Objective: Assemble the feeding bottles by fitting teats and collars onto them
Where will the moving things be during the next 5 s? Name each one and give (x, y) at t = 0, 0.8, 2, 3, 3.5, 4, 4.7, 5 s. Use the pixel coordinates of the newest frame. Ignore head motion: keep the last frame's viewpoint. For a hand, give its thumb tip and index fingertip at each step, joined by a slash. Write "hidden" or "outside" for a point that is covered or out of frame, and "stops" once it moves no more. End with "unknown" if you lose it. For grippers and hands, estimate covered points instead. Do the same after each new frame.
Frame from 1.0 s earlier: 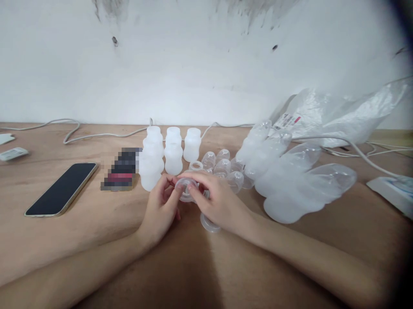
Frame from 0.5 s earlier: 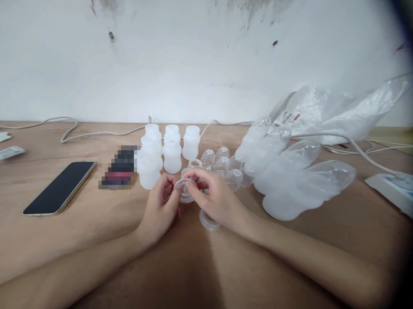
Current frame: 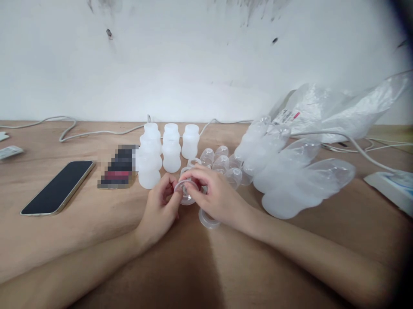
clear teat with collar: (186, 189) (184, 187) (184, 187) (183, 187) (183, 186) (183, 186) (191, 179) (201, 159)
left hand: (186, 184)/(180, 194) (185, 180)/(180, 189) (185, 180)/(181, 186) (184, 183)/(180, 186) (185, 182)/(180, 186) (185, 182)/(181, 190) (185, 196)/(175, 172) (155, 169)/(124, 145)
right hand: (188, 183)/(180, 186) (185, 182)/(180, 190) (186, 182)/(179, 183) (188, 184)/(176, 180) (190, 184)/(176, 182) (188, 184)/(178, 186) (187, 179)/(188, 152) (197, 170)/(202, 137)

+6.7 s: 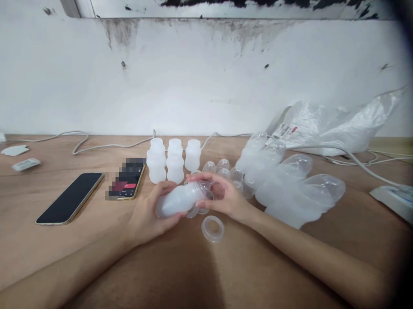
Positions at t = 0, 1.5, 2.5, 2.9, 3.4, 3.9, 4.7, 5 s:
left hand: (183, 213)/(180, 188) (179, 204)/(176, 189) (183, 213)/(181, 191) (182, 209)/(178, 190) (182, 212)/(184, 191) (183, 202)/(179, 190) (183, 207)/(184, 186) (185, 195)/(178, 190)
right hand: (196, 206)/(193, 181) (196, 207)/(192, 183) (197, 186)/(201, 194) (204, 202)/(191, 186) (197, 199)/(192, 187) (198, 206)/(190, 182) (196, 193)/(191, 195) (195, 203)/(188, 178)

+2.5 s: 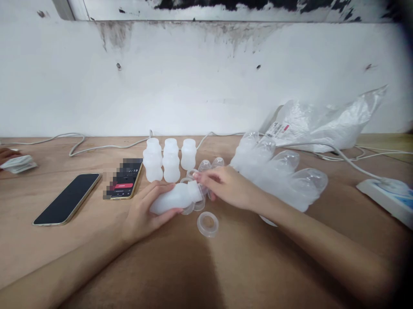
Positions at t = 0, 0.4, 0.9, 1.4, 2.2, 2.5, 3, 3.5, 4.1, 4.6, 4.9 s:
frosted white feeding bottle: (174, 197) (171, 197) (172, 198) (172, 193) (171, 192) (171, 191) (162, 203) (168, 198) (173, 194) (170, 188) (171, 195)
clear teat with collar: (199, 189) (198, 189) (198, 190) (199, 187) (198, 186) (198, 183) (197, 193) (199, 193) (201, 189) (199, 170) (201, 178)
left hand: (179, 210)/(176, 189) (177, 207)/(174, 188) (177, 209)/(179, 188) (179, 199)/(174, 187) (178, 204)/(178, 183) (179, 192)/(174, 187) (173, 180)/(183, 201) (181, 196)/(178, 190) (179, 207)/(177, 187) (174, 185)/(181, 182) (175, 193)/(182, 191)
right hand: (191, 183)/(196, 191) (198, 198)/(186, 183) (192, 196)/(187, 185) (192, 202)/(185, 180) (190, 189)/(186, 192) (189, 199)/(183, 176) (199, 198)/(184, 196) (188, 198)/(193, 196) (188, 176)/(192, 198) (195, 188)/(188, 158) (192, 196)/(185, 172)

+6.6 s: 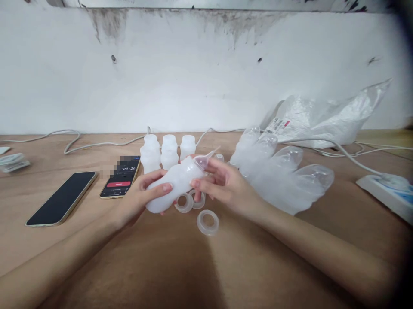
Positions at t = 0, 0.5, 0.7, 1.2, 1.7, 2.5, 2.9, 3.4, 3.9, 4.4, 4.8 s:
frosted white feeding bottle: (171, 187) (165, 188) (167, 193) (171, 192) (170, 191) (164, 183) (166, 185) (168, 185) stops
clear teat with collar: (197, 165) (180, 162) (186, 168) (188, 169) (188, 167) (191, 171) (192, 172) (196, 173) stops
clear dome bottle cap: hidden hidden hidden (228, 173) (222, 169) (214, 159) (209, 165) (204, 171) stops
left hand: (175, 185)/(178, 182) (162, 184)/(170, 180) (166, 188)/(172, 184) (171, 187)/(173, 186) (169, 189)/(172, 183) (166, 190)/(159, 180) (168, 189)/(161, 179) (170, 190)/(164, 177) stops
right hand: (190, 184)/(186, 163) (212, 165)/(207, 147) (210, 163)/(206, 150) (239, 190)/(221, 180) (232, 167)/(222, 157) (220, 151)/(213, 149) (213, 159)/(207, 155) (205, 168)/(200, 161) (199, 172)/(193, 164) (200, 171)/(192, 163) (199, 175)/(192, 163)

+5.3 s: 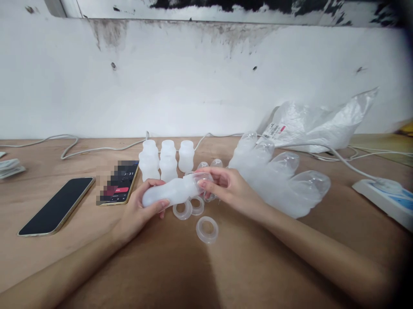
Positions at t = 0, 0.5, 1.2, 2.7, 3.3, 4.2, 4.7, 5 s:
frosted white feeding bottle: (168, 193) (170, 198) (172, 199) (262, 162) (257, 161) stops
clear teat with collar: (195, 183) (198, 192) (201, 189) hidden hidden hidden hidden hidden
clear dome bottle cap: (203, 181) (208, 190) (214, 190) (271, 141) (268, 144) stops
translucent collar ring: (207, 229) (207, 229) (207, 229) (207, 229) (207, 229) (207, 229) (195, 218) (172, 184)
clear silicone teat: hidden hidden hidden hidden hidden (206, 192) (199, 186) (194, 181)
left hand: (168, 199)/(164, 187) (173, 205)/(167, 191) (171, 207)/(165, 184) (170, 209)/(170, 184) (162, 197)/(164, 186) (195, 249)/(213, 231) (185, 225)/(190, 225) (165, 184)/(171, 187)
right hand: (196, 181)/(191, 177) (189, 200)/(191, 185) (192, 201)/(193, 179) (264, 148)/(260, 140) (268, 149)/(262, 136) (212, 200)/(204, 190) unknown

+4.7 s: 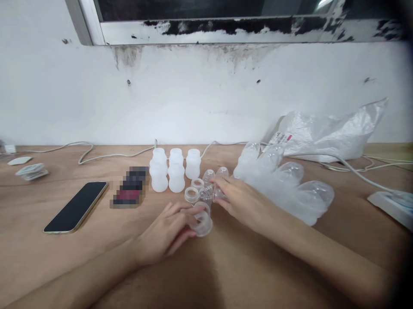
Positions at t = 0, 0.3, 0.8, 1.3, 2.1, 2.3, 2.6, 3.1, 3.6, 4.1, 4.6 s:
translucent collar ring: (202, 223) (181, 191) (185, 194) (189, 196) (188, 203) (187, 204) (186, 203) (187, 203) (186, 204) (185, 205) (193, 200)
clear silicone teat: (206, 193) (202, 188) (194, 195) (192, 199) (189, 203) (188, 204) (186, 204) (187, 204) (187, 205) (185, 206) (192, 200)
left hand: (193, 230)/(197, 230) (174, 189)/(180, 193) (178, 192)/(187, 188) (186, 206)/(191, 189) (189, 204)/(196, 194) (188, 203)/(195, 194) (185, 199)/(188, 199) (187, 197)/(187, 202) (186, 198)/(186, 204) (186, 198)/(187, 206) (168, 189)/(159, 191)

